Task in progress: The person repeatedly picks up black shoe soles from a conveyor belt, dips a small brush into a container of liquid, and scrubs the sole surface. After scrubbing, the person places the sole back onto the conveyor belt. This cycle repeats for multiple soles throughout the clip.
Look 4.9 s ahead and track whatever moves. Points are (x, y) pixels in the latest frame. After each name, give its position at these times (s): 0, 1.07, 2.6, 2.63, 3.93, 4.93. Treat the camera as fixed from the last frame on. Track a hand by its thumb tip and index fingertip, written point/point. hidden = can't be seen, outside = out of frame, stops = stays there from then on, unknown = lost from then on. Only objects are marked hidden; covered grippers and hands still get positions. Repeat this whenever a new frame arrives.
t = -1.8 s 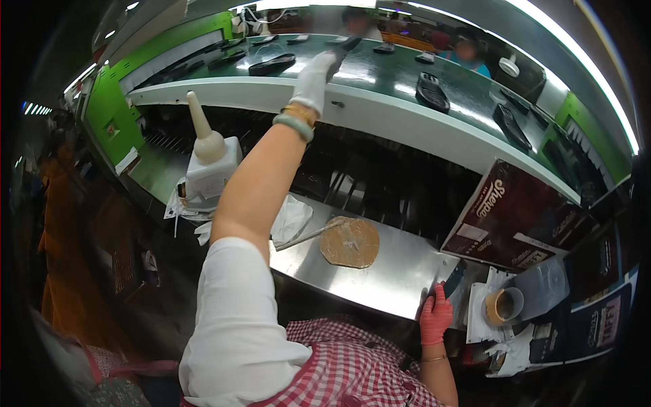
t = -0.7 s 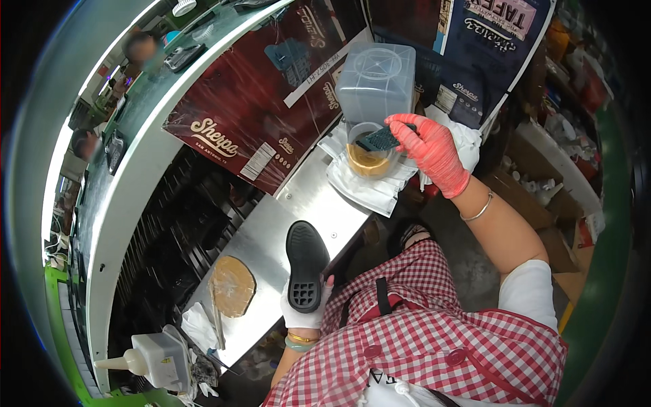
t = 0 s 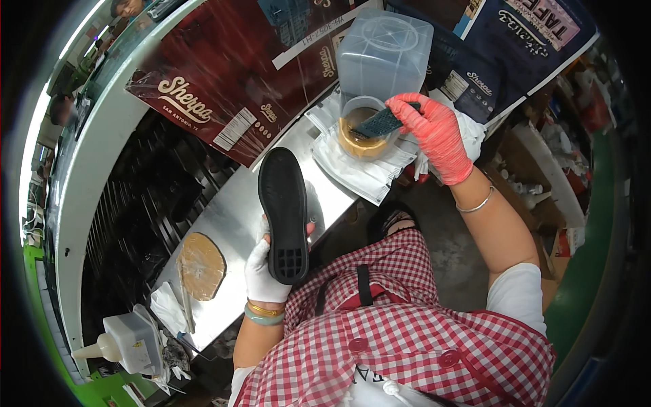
teal scrubbing brush: (384, 122) (377, 147) (297, 273) (297, 274) (274, 307) (372, 134)
black shoe sole: (284, 215) (280, 230) (266, 232) (268, 232) (315, 286) (205, 224)
left hand: (264, 236)/(275, 207) (246, 247)/(270, 219) (227, 253)/(256, 217) (228, 252)/(259, 217) (263, 244)/(327, 259) (201, 252)/(210, 218)
right hand: (398, 103)/(392, 100) (407, 114)/(395, 122) (307, 255)/(303, 251) (307, 256)/(304, 252) (260, 287)/(271, 288) (407, 109)/(394, 108)

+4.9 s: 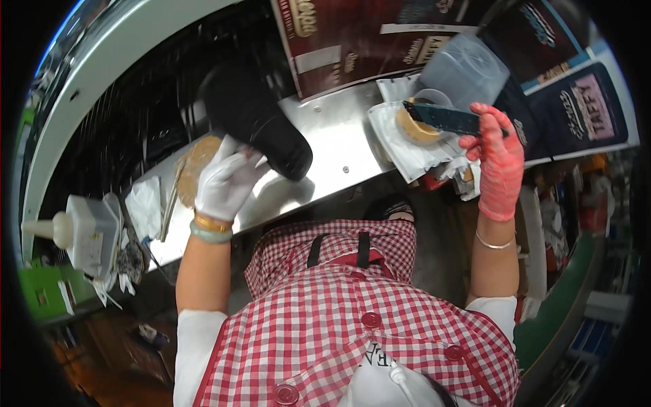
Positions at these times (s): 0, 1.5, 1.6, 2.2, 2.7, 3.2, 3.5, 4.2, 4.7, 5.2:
teal scrubbing brush: (453, 120) (357, 171) (360, 166) (382, 132) (370, 153) (345, 190) (334, 206) (284, 199) (276, 183) (292, 176)
black shoe sole: (256, 122) (314, 153) (314, 154) (318, 166) (314, 162) (308, 155) (309, 162) (306, 201) (288, 193) (292, 187)
left hand: (240, 146)/(260, 122) (283, 177)/(336, 159) (284, 182)/(333, 161) (297, 206)/(339, 172) (289, 194)/(334, 170) (265, 175)/(320, 162) (263, 171)/(316, 160) (266, 166)/(301, 186) (265, 155)/(286, 191) (268, 150)/(283, 189)
right hand: (489, 116)/(475, 111) (388, 164)/(375, 154) (388, 160)/(376, 149) (414, 124)/(396, 116) (400, 138)/(382, 138) (370, 170)/(355, 171) (357, 186)/(343, 186) (288, 174)/(284, 182) (282, 162)/(278, 168) (300, 158)/(295, 165)

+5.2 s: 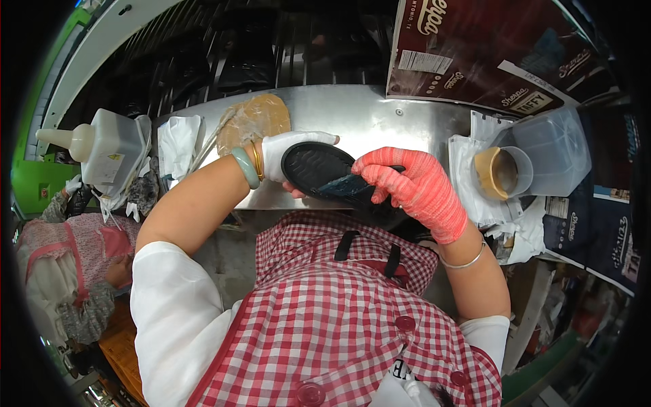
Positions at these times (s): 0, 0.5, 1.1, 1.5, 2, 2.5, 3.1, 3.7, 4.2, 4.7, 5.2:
teal scrubbing brush: (353, 184) (396, 204) (371, 233) (533, 209) (523, 206) (529, 208) (520, 189) (492, 202) (440, 196) (408, 225) (398, 237)
black shoe sole: (341, 179) (343, 178) (344, 197) (364, 118) outside outside outside hidden hidden hidden hidden
black shoe sole: hidden hidden hidden hidden hidden hidden (394, 161) (391, 168) (399, 175) (397, 160) (402, 201)
left hand: (332, 135)/(333, 182) (337, 137)/(327, 187) (341, 157)/(338, 208) (277, 108)/(356, 111) outside unknown
right hand: (371, 171)/(361, 171) (417, 195)/(408, 192) (391, 269)/(389, 245) (536, 274)/(542, 236) (526, 246)/(536, 222) (544, 240)/(547, 223) (537, 190)/(531, 183) (529, 203)/(514, 196) (478, 188)/(458, 181) (440, 215)/(424, 208) (425, 221)/(409, 217)

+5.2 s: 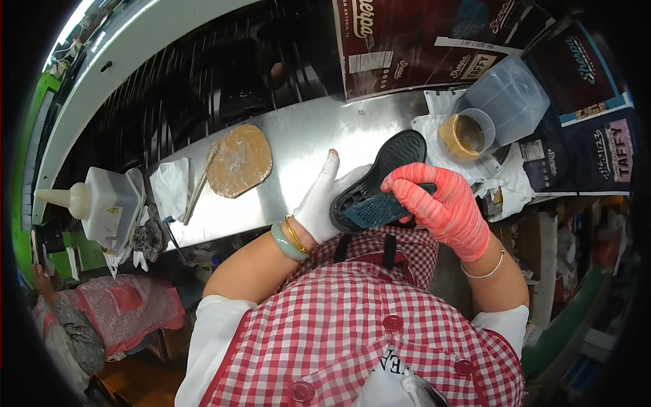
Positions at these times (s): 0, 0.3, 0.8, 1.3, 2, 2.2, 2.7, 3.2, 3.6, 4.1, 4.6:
teal scrubbing brush: (381, 208) (372, 212) (376, 217) (437, 190) (484, 144) (478, 155) (404, 185) (418, 160) (433, 129) (400, 183) (370, 210)
black shoe sole: (379, 181) (375, 216) (375, 225) (361, 184) (348, 168) (367, 154) (375, 148) (378, 157) (382, 163) (373, 155) (362, 169)
left hand: (329, 149)/(384, 167) (347, 156)/(391, 194) (346, 157)/(383, 213) (329, 157)/(356, 162) (311, 178)/(344, 177) (325, 168)/(361, 167) (332, 173)/(375, 165) (338, 190)/(374, 173) (340, 201)/(377, 180) (331, 181)/(372, 170) (309, 167)/(354, 172)
right hand: (399, 185)/(387, 189) (381, 183)/(374, 192) (391, 197)/(384, 199) (482, 177)/(465, 174) (501, 137)/(495, 137) (503, 147)/(491, 147) (433, 171)/(416, 164) (445, 154)/(432, 145) (463, 124)/(444, 118) (427, 168)/(412, 167) (391, 196)/(380, 193)

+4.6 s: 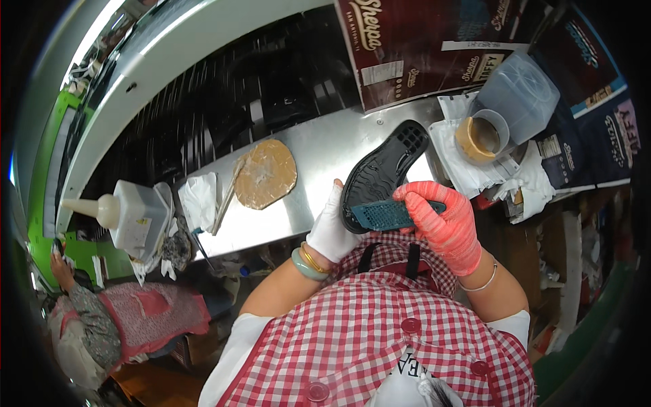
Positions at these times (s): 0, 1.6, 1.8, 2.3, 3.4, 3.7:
teal scrubbing brush: (390, 215) (380, 185) (403, 197) (360, 205) (489, 147) (503, 159)
black shoe sole: (381, 176) (345, 186) (349, 188) (352, 201) hidden hidden
left hand: (331, 177)/(375, 180) (327, 151)/(332, 190) (329, 152)/(336, 191) (336, 165)/(342, 206) unknown
right hand: (409, 200)/(398, 198) (390, 169)/(386, 172) (416, 181)/(410, 181) (390, 234)/(379, 215) (497, 179)/(497, 157) (508, 190)/(509, 170)

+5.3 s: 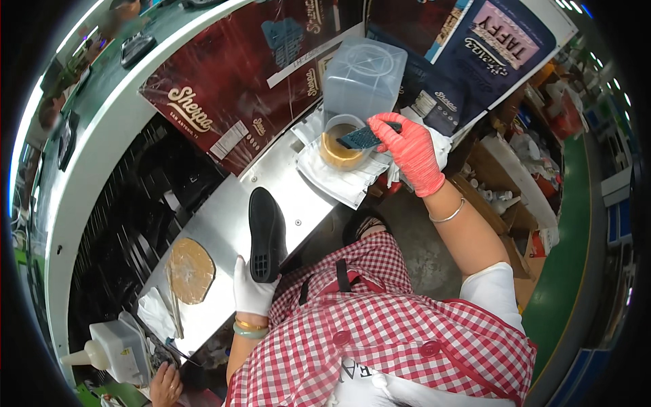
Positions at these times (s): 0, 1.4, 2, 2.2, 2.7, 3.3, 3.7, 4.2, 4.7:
teal scrubbing brush: (366, 136) (289, 210) (291, 251) (292, 258) (283, 269) (274, 273) (310, 256) (361, 137) (351, 157)
black shoe sole: (265, 234) (271, 228) (265, 221) (272, 224) (300, 255) (305, 267) (297, 265) (252, 248) (263, 230)
left hand: (242, 259)/(260, 250) (225, 248)/(266, 219) (225, 241)/(255, 209) (229, 240)/(265, 210) (247, 232)/(300, 225) (255, 228)/(311, 248) (253, 232)/(300, 247) (217, 262)/(249, 244) (239, 251)/(268, 233)
right hand: (377, 124)/(372, 123) (300, 184)/(294, 188) (299, 232)/(293, 233) (298, 243)/(292, 239) (275, 248)/(281, 250) (267, 258)/(272, 259) (316, 234)/(316, 236) (370, 122)/(368, 123) (368, 134)/(358, 138)

